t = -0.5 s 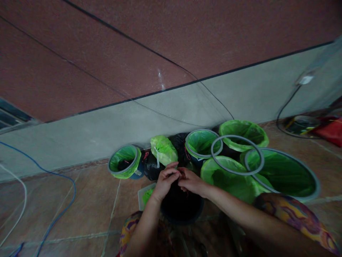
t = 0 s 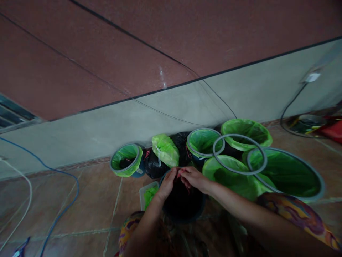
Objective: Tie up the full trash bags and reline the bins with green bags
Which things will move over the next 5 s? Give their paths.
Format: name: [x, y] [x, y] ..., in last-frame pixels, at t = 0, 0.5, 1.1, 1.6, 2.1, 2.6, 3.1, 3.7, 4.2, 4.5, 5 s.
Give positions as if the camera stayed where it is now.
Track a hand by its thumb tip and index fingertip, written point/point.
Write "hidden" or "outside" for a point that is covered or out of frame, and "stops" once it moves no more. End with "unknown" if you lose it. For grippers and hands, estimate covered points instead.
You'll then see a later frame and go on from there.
left hand: [177, 169]/[183, 171] [181, 179]/[184, 183] [191, 193]/[197, 192] [187, 180]/[188, 188] [182, 184]/[188, 183] [183, 179]/[186, 180] [176, 178]/[178, 182] [180, 173]/[180, 177] [185, 179]/[184, 181] [184, 179]/[184, 180] [183, 183]/[182, 181]
right hand: [178, 171]/[180, 178] [189, 158]/[190, 160] [180, 161]/[182, 164] [187, 179]/[189, 173] [191, 179]/[186, 180] [185, 182]/[182, 182] [197, 173]/[194, 176] [186, 175]/[188, 182] [185, 170]/[182, 170] [187, 179]/[184, 182] [186, 183]/[185, 185]

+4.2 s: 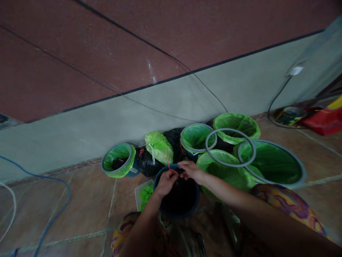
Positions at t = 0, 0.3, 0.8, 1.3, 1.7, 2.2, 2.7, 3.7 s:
black trash bag with red drawstring: [178, 193] [178, 194] [177, 194] [178, 195] [178, 195] [178, 194] [178, 197] [162, 158]
left hand: [179, 176]/[178, 178] [178, 176]/[178, 177] [177, 180]/[176, 178] [175, 175]/[176, 173] [177, 176]/[178, 177] [169, 182]/[172, 177] [175, 190]/[176, 188] [170, 177]/[150, 154]
right hand: [179, 167]/[175, 168] [181, 176]/[178, 179] [180, 180]/[179, 182] [179, 174]/[176, 178] [180, 175]/[180, 182] [187, 178]/[183, 178] [184, 196]/[177, 178] [154, 152]/[155, 151]

